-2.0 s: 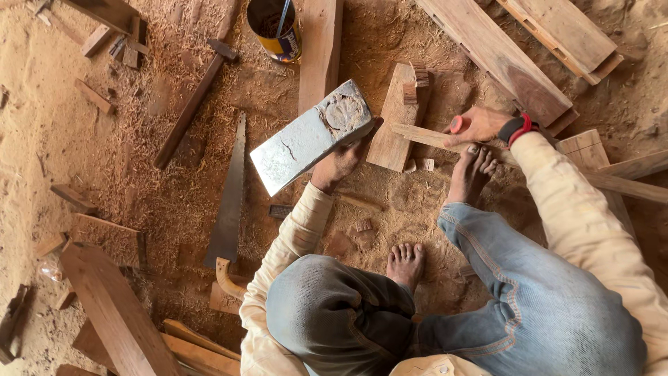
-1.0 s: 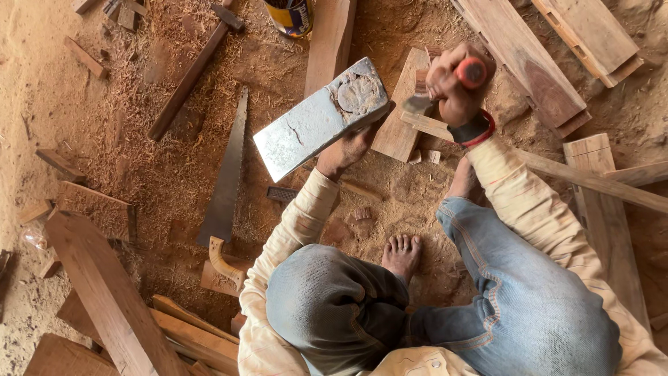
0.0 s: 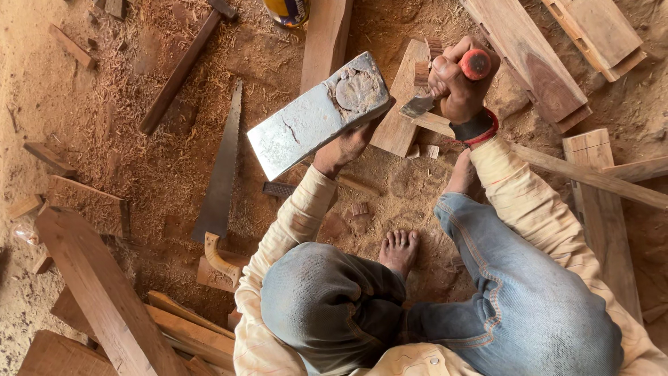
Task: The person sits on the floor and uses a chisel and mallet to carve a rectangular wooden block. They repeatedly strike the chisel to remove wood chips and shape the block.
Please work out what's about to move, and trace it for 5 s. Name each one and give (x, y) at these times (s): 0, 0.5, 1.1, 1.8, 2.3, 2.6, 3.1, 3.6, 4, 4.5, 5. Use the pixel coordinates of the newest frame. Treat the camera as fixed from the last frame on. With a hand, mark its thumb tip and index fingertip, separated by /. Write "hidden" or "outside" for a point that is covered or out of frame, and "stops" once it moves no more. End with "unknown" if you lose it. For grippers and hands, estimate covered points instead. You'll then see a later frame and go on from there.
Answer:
metal-headed mallet (adze): (318, 116) (322, 117) (322, 116) (340, 137) (336, 129) (318, 150) (321, 143) (313, 144) (315, 146) (314, 144) (260, 89)
orange-handled chisel: (455, 79) (452, 80) (435, 80) (415, 130) (479, 77) (446, 82) (431, 71) (442, 69) (442, 72) (437, 74) (429, 92)
left hand: (374, 118)/(383, 101) (376, 122)/(385, 101) (377, 129)/(376, 102) (374, 138)/(371, 110) (390, 167)/(372, 104) (394, 131)/(376, 96) (394, 122)/(377, 96) (390, 117)/(367, 98) (393, 121)/(370, 98) (391, 124)/(369, 100) (345, 121)/(356, 100)
right hand: (441, 58)/(451, 69) (438, 60)/(450, 70) (414, 67)/(425, 76) (384, 118)/(393, 113) (466, 57)/(474, 65) (439, 64)/(448, 64) (414, 60)/(425, 58) (420, 51)/(438, 61) (424, 54)/(438, 63) (416, 60)/(429, 68) (397, 88)/(412, 91)

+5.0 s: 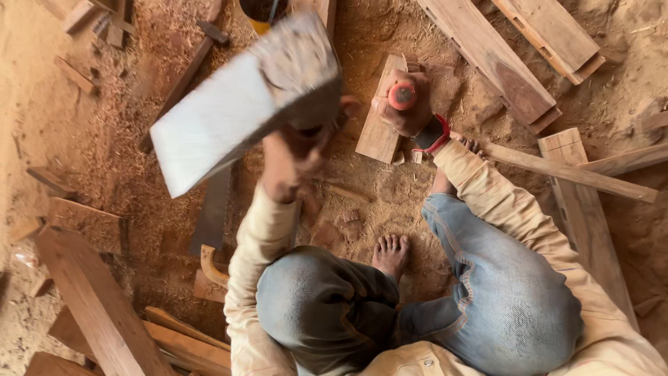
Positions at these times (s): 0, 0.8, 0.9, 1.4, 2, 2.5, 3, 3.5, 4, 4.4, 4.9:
metal-headed mallet (adze): (250, 104) (370, 96) (358, 91) (352, 95) (274, 137) (276, 141) (282, 138) (304, 122) (361, 45) (369, 123) (375, 119)
orange-handled chisel: (401, 99) hidden hidden hidden (475, 74) (479, 87) stops
long wooden plank with mortise slots: (519, 159) (519, 159) (519, 159) (519, 159) (519, 159) (503, 153) (507, 160) (508, 168) (508, 166) (512, 167) (513, 169)
left hand: (329, 131)/(339, 112) (356, 121)/(352, 108) (358, 114)/(355, 103) (356, 124)/(348, 114) (340, 111)/(334, 111) (340, 111)/(334, 111) (352, 108)/(350, 112) (367, 124)/(353, 107) (334, 155)/(344, 162) (354, 181)/(360, 192) (357, 178)/(368, 183)
right hand: (377, 99)/(391, 101) (360, 110)/(359, 92) (362, 111)/(360, 94) (377, 74)/(381, 60) (516, 65)/(492, 75) (440, 125)/(456, 126) (459, 141)/(472, 133) (430, 150)/(452, 131) (417, 150)/(434, 126) (409, 144)/(426, 118) (424, 142)/(440, 115)

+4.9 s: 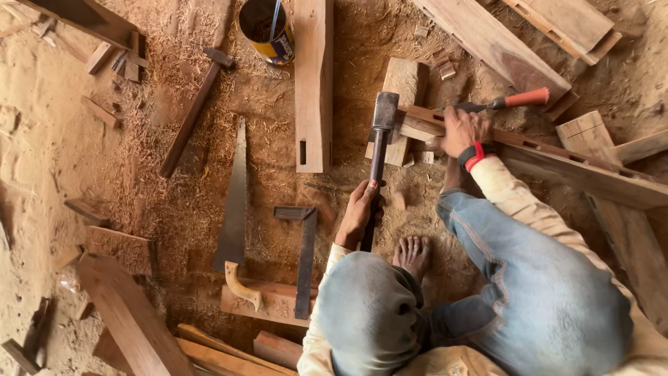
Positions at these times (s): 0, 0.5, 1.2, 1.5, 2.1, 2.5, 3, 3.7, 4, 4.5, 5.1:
metal-headed mallet (adze): (384, 120) (385, 63) (407, 78) (386, 48) (401, 59) (385, 47) (375, 37) (382, 34) (387, 32) (383, 57) (397, 60)
long wooden plank with mortise slots: (532, 157) (528, 149) (527, 150) (525, 151) (525, 152) (522, 152) (521, 152) (523, 149) (523, 148) (523, 151) (524, 145)
left hand: (372, 180)/(383, 185) (371, 158)/(378, 168) (388, 146)/(395, 158) (373, 147)/(380, 157) (382, 149)/(388, 158) (367, 149)/(375, 159) (362, 143)/(373, 150) (369, 142)/(380, 146) (370, 134)/(380, 140) (371, 142)/(380, 150) (379, 147)/(385, 153)
right hand: (437, 139)/(451, 110) (439, 145)/(459, 124) (441, 144)/(459, 128) (439, 147)/(458, 127) (439, 147)/(457, 126) (438, 146)/(456, 127) (436, 146)/(456, 125) (441, 144)/(459, 123) (440, 146)/(456, 124) (437, 141)/(453, 119) (440, 141)/(453, 113)

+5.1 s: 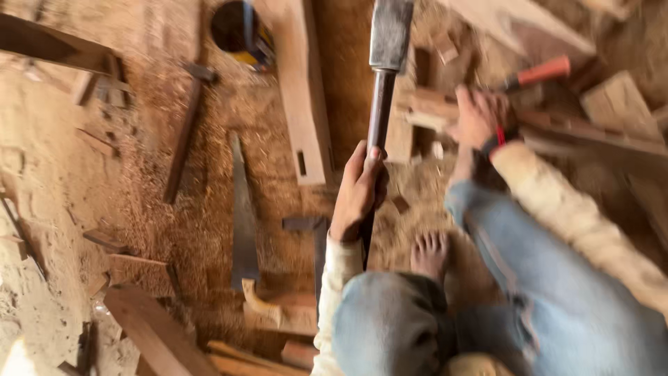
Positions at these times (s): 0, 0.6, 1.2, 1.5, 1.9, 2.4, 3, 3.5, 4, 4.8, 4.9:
metal-headed mallet (adze): (388, 52) (387, 65) (396, 64) (388, 51) (361, 30) (363, 63) (382, 101) (379, 114) (386, 137) stops
long wooden plank with mortise slots: (543, 129) (540, 134) (541, 131) (542, 132) (540, 133) (539, 132) (542, 130) (545, 124) (546, 124) (564, 112) (564, 111)
left hand: (380, 152)/(387, 156) (377, 156)/(383, 166) (380, 145)/(387, 157) (377, 156)/(386, 160) (357, 149)/(369, 154) (364, 156)/(372, 161) (380, 169)/(382, 178) (392, 181)/(385, 188) (396, 187)/(387, 191) stops
right hand: (448, 123)/(459, 91) (442, 126)/(462, 101) (448, 124)/(462, 100) (448, 124)/(464, 100) (446, 126)/(464, 101) (442, 124)/(460, 100) (443, 126)/(461, 96) (426, 124)/(415, 85) (442, 130)/(440, 85) (466, 115)/(454, 73) (466, 116)/(453, 74)

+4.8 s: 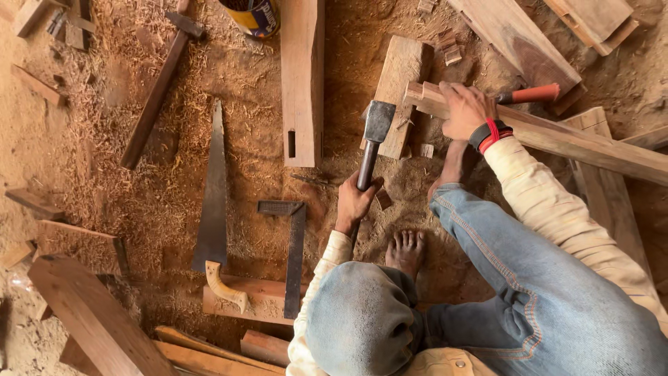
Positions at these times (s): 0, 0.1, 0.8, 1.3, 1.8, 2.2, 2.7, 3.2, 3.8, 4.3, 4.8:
metal-headed mallet (adze): (377, 129) (377, 130) (378, 128) (380, 96) (407, 80) (405, 56) (408, 53) (410, 52) (404, 85) (400, 64) (399, 45)
long wooden plank with mortise slots: (538, 133) (538, 133) (539, 142) (532, 149) (530, 149) (529, 150) (527, 151) stops
left hand: (380, 181)/(370, 184) (379, 181)/(370, 184) (379, 180)/(371, 181) (363, 162)/(369, 163) (386, 144)/(390, 147) (380, 145)/(387, 144) (383, 141)/(388, 143) (382, 141)/(388, 145) (383, 143)/(389, 149) (376, 145)/(384, 149) (373, 138)/(383, 143)
right hand: (450, 123)/(445, 81) (450, 124)/(445, 81) (436, 119)/(456, 98) (436, 129)/(449, 104) (434, 128)/(448, 112) (431, 135)/(448, 109) stops

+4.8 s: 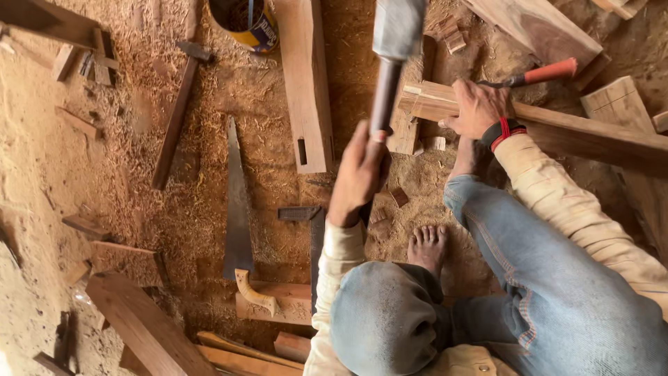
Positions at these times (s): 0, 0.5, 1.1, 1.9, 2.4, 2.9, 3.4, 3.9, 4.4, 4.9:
metal-headed mallet (adze): (396, 42) (386, 35) (403, 49) (385, 78) (403, 102) (375, 119) (381, 107) (391, 106) (390, 102) (396, 109)
long wooden plank with mortise slots: (547, 129) (545, 130) (544, 130) (538, 126) (568, 127) (544, 120) outside (568, 96) (552, 108) (548, 110)
left hand: (380, 138)/(391, 141) (372, 137)/(385, 140) (383, 138)/(391, 144) (373, 144)/(376, 154) (388, 164)/(383, 165) (375, 164)/(375, 169) (383, 157)/(378, 166) (384, 155)/(380, 163) (387, 151)/(382, 158) (397, 156)/(398, 156)
right hand: (445, 123)/(459, 93) (444, 123)/(461, 96) (447, 120)/(459, 94) (442, 111)/(453, 89) (449, 116)/(459, 95) (531, 135)/(519, 135) outside (528, 94)/(529, 72) (520, 112)/(512, 84) (530, 79)/(535, 60)

